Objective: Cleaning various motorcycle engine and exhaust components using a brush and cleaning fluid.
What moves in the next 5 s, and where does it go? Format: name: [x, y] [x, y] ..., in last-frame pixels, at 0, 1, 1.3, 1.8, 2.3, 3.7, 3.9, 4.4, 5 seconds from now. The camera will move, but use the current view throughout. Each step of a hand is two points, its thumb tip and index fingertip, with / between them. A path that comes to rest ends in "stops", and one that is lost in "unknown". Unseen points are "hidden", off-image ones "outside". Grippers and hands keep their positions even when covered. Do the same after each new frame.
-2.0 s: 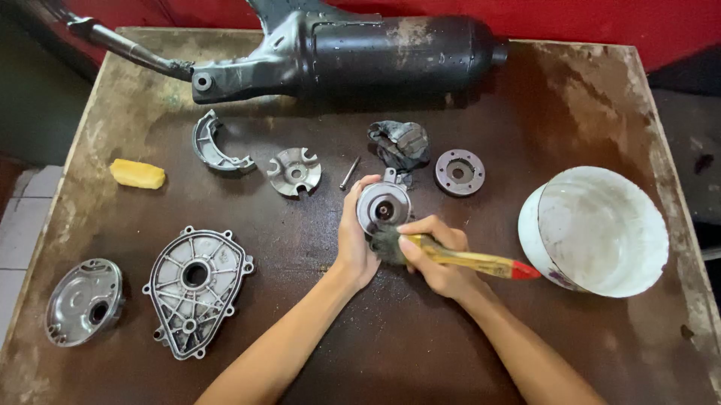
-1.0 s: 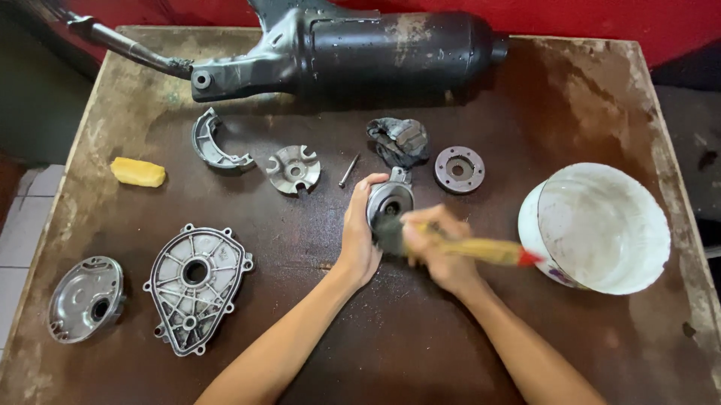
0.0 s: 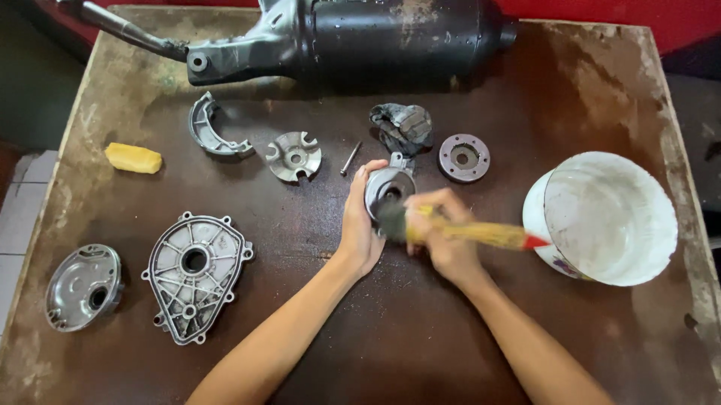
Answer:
yellow paintbrush with red tip: [462, 231] [473, 216] [476, 217] [468, 224] [463, 223] [477, 220] [478, 218] [469, 215] [461, 232]
right hand: [420, 208]/[421, 199] [432, 196]/[433, 188] [435, 190]/[433, 184] [426, 199]/[428, 191] [428, 193]/[430, 181] [433, 196]/[434, 188] [438, 193]/[439, 186] [430, 191]/[433, 180] [418, 211]/[421, 198]

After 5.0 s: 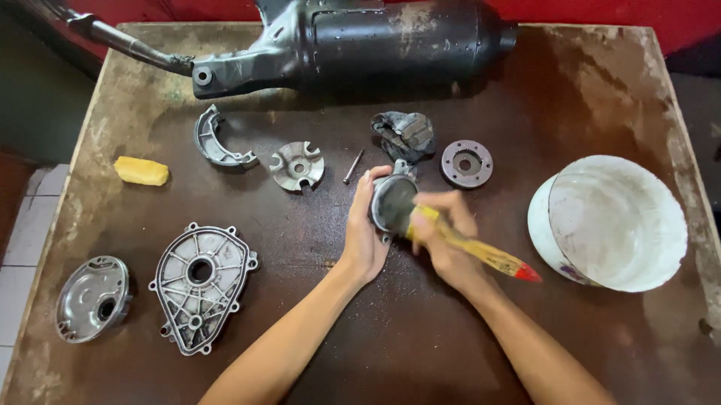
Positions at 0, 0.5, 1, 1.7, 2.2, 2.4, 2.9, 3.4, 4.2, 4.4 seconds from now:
yellow paintbrush with red tip: [460, 240] [459, 244] [461, 239] [642, 206] [491, 200] [489, 188] [478, 212] [471, 213] [458, 241] [461, 241]
right hand: [417, 218]/[420, 205] [415, 225]/[417, 214] [410, 220]/[411, 212] [591, 210]/[593, 214] [441, 167]/[445, 160] [421, 184]/[418, 179] [416, 202]/[417, 195] [440, 188]/[443, 179] [411, 221]/[413, 211] [423, 204]/[427, 196]

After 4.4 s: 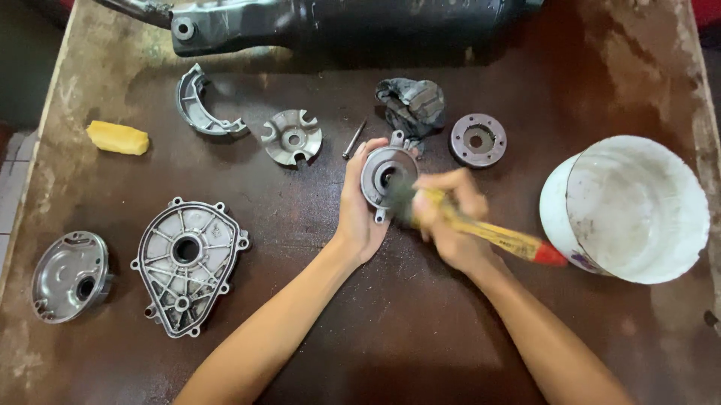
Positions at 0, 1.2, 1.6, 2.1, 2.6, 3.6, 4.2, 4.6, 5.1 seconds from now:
round metal motor end cap: [389, 177] [395, 175] [397, 173] [386, 170] [399, 169] [399, 170] [380, 164] [379, 167] [390, 170]
yellow paintbrush with red tip: [473, 227] [477, 227] [483, 211] [487, 239] [469, 234] [490, 207] [471, 236] [469, 240] [458, 239]
left hand: [361, 149]/[388, 142] [367, 154]/[403, 138] [374, 152]/[387, 138] [389, 161]/[388, 140] [384, 154]/[376, 144] [382, 161]/[398, 118] [346, 146]/[377, 131] [345, 145]/[372, 133] [349, 152]/[384, 129]
right hand: [433, 185]/[438, 175] [433, 192]/[438, 179] [439, 189]/[439, 176] [457, 195]/[463, 179] [419, 203]/[424, 190] [445, 185]/[449, 176] [419, 201]/[427, 186] [429, 194]/[439, 183] [399, 215]/[405, 199]

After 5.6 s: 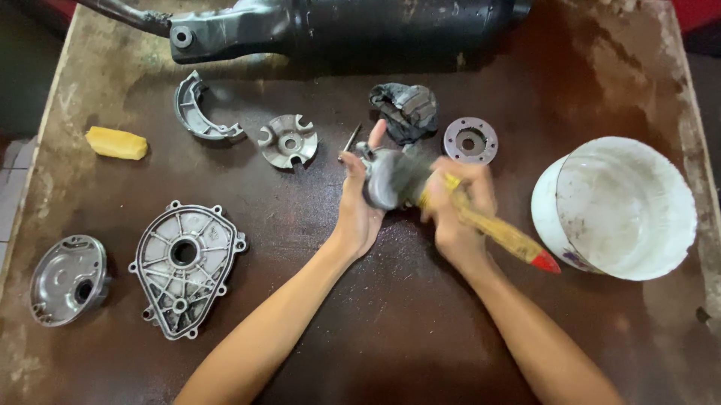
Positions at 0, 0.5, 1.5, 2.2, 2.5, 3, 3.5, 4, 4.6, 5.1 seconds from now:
round metal motor end cap: [386, 179] [381, 178] [389, 201] [381, 186] [377, 176] [386, 181] [382, 187] [377, 193] [371, 179] [375, 179]
yellow paintbrush with red tip: [475, 216] [482, 207] [499, 208] [488, 215] [471, 209] [472, 213] [461, 230] [467, 224] [472, 216] [470, 216]
left hand: [340, 157]/[378, 122] [341, 142]/[373, 143] [368, 153]/[396, 168] [345, 149]/[364, 148] [343, 149]/[359, 136] [339, 147]/[367, 125] [359, 153]/[382, 131] [347, 156]/[383, 145] [337, 149]/[386, 148] [345, 152]/[391, 147]
right hand: [418, 199]/[423, 184] [439, 182]/[442, 171] [450, 191]/[447, 179] [434, 191]/[432, 181] [418, 190]/[420, 178] [433, 180]/[437, 169] [417, 200]/[418, 190] [414, 210]/[414, 200] [434, 181]/[437, 172] [435, 179]/[435, 170]

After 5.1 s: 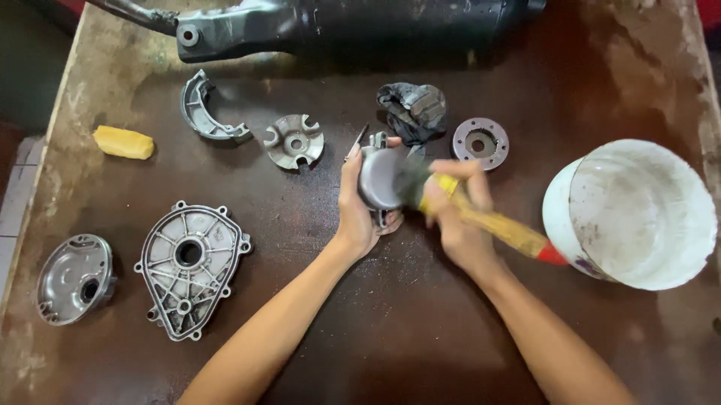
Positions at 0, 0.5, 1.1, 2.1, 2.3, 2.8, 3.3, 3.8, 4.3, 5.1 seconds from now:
round metal motor end cap: [382, 179] [377, 173] [375, 163] [389, 186] [388, 184] [393, 182] [388, 190] [391, 194] [382, 189] [384, 197]
yellow paintbrush with red tip: [479, 218] [478, 208] [482, 229] [487, 222] [477, 217] [475, 218] [465, 240] [623, 245] [679, 197] [463, 211]
left hand: [351, 150]/[398, 146] [347, 149]/[388, 136] [363, 153]/[357, 146] [382, 161]/[387, 136] [382, 157]/[389, 138] [359, 153]/[383, 125] [349, 151]/[394, 153] [347, 154]/[400, 147] [338, 153]/[388, 141] [356, 162]/[397, 149]
right hand: [443, 180]/[444, 170] [432, 181]/[431, 170] [424, 207]/[426, 193] [451, 181]/[455, 171] [420, 197]/[427, 182] [431, 189]/[432, 176] [427, 198]/[430, 190] [542, 204]/[555, 180] [618, 205]/[623, 215] [411, 165]/[412, 156]

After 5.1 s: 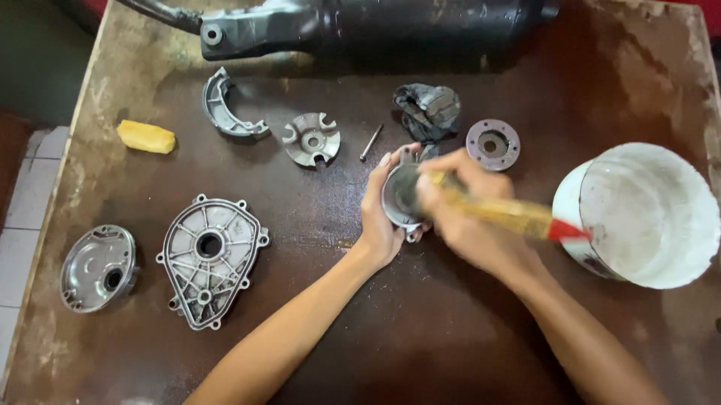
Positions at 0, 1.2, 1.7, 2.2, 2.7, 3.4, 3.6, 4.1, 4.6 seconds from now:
yellow paintbrush with red tip: [491, 209] [498, 219] [497, 215] [484, 225] [495, 210] [501, 214] [487, 229] [500, 228] [505, 219]
left hand: [380, 159]/[420, 148] [362, 156]/[401, 138] [370, 159]/[414, 145] [376, 162]/[412, 145] [379, 158]/[420, 145] [378, 159]/[419, 144] [370, 157]/[408, 144] stops
right hand: [441, 163]/[440, 155] [454, 175]/[449, 165] [438, 182]/[438, 165] [418, 212]/[411, 198] [440, 181]/[437, 168] [429, 196]/[427, 179] [429, 199]/[429, 182] [435, 213]/[432, 202] [443, 214]/[436, 203]

